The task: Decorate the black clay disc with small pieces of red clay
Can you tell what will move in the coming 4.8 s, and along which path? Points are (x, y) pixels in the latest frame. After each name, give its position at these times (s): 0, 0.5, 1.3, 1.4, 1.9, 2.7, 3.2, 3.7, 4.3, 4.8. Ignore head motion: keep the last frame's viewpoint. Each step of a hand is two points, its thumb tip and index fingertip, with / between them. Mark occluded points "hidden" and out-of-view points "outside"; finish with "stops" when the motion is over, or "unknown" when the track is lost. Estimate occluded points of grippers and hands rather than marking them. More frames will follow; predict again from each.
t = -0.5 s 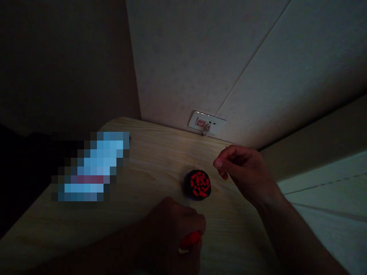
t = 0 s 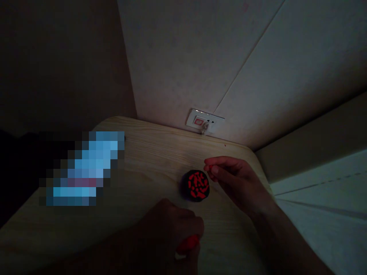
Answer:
small red clay piece: (210, 168) (210, 170) (195, 164) (194, 166) (191, 170) (196, 173) (199, 175) (196, 178) (198, 182) (197, 172)
right hand: (210, 168)/(207, 161) (210, 172)/(209, 167) (197, 166)/(194, 165) (196, 166)/(193, 168) (193, 167)/(190, 172) (205, 151)/(205, 169) (198, 179)/(202, 173) (199, 182)/(195, 178) (199, 183)/(201, 186) (198, 172)/(193, 173)

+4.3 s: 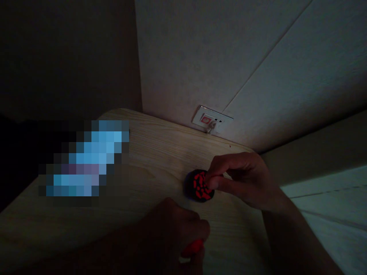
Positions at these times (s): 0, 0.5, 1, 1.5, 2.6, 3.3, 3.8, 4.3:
small red clay piece: (206, 183) (204, 172) (205, 173) (206, 164) (198, 166) (196, 170) stops
right hand: (207, 185)/(210, 187) (206, 173)/(201, 173) (205, 175)/(206, 178) (204, 167)/(206, 164) (199, 166)/(197, 168) (199, 171)/(195, 171) (199, 171)/(196, 174) (199, 171)/(196, 174)

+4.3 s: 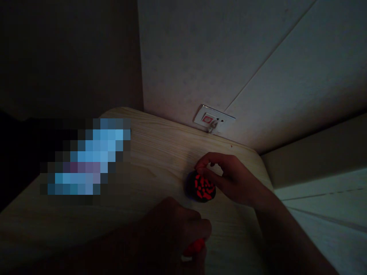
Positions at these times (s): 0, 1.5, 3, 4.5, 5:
lump of red clay: (196, 247) (191, 226) (186, 214) (177, 208) (181, 215)
small red clay piece: hidden hidden hidden (215, 238) (217, 203)
left hand: (194, 247)/(193, 250) (201, 233)/(198, 239) (198, 223)/(198, 198) (191, 206)/(190, 219) (195, 214)/(190, 227)
right hand: (200, 170)/(197, 174) (216, 160)/(214, 164) (204, 222)/(200, 224) (216, 237)/(216, 246) (217, 204)/(222, 204)

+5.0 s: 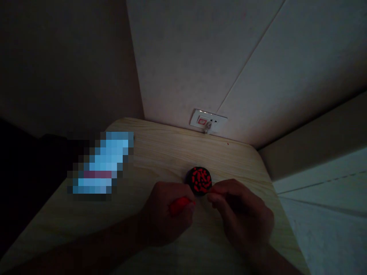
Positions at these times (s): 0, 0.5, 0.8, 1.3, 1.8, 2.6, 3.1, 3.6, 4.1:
small red clay piece: (209, 193) (211, 194) (206, 197) (211, 200) (210, 199) (207, 198) (214, 194) (215, 176) (213, 183)
right hand: (210, 194)/(213, 193) (213, 194)/(210, 195) (206, 199)/(212, 199) (209, 201)/(211, 203) (234, 190)/(219, 210) (206, 201)/(206, 196) (215, 196)/(210, 194) (214, 179)/(217, 168) (211, 185)/(216, 183)

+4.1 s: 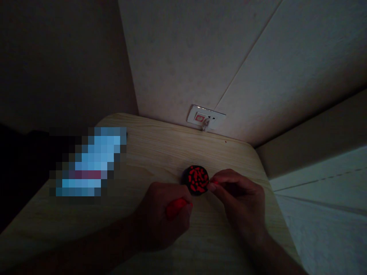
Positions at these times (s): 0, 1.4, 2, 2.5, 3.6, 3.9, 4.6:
small red clay piece: (210, 183) (215, 162) (213, 167) (218, 163) (212, 168) (211, 166) (218, 166)
right hand: (208, 185)/(213, 182) (215, 163)/(214, 159) (210, 169)/(217, 167) (223, 160)/(217, 162) (208, 171)/(214, 168) (210, 170)/(214, 164) (219, 165)/(214, 159)

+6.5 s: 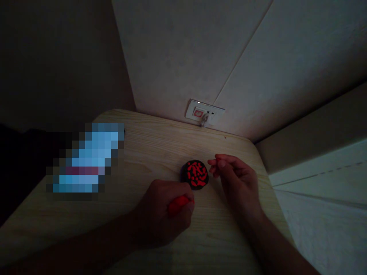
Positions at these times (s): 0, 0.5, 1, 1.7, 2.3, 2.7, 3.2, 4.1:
small red clay piece: (218, 160) (214, 167) (215, 160) (218, 158) (197, 156) (192, 158) (190, 160) (190, 160)
right hand: (219, 161)/(216, 157) (212, 167)/(219, 167) (214, 162)/(216, 155) (219, 157)/(212, 159) (198, 157)/(198, 156) (193, 159)/(190, 159) (191, 162)/(189, 162) (192, 161)/(191, 162)

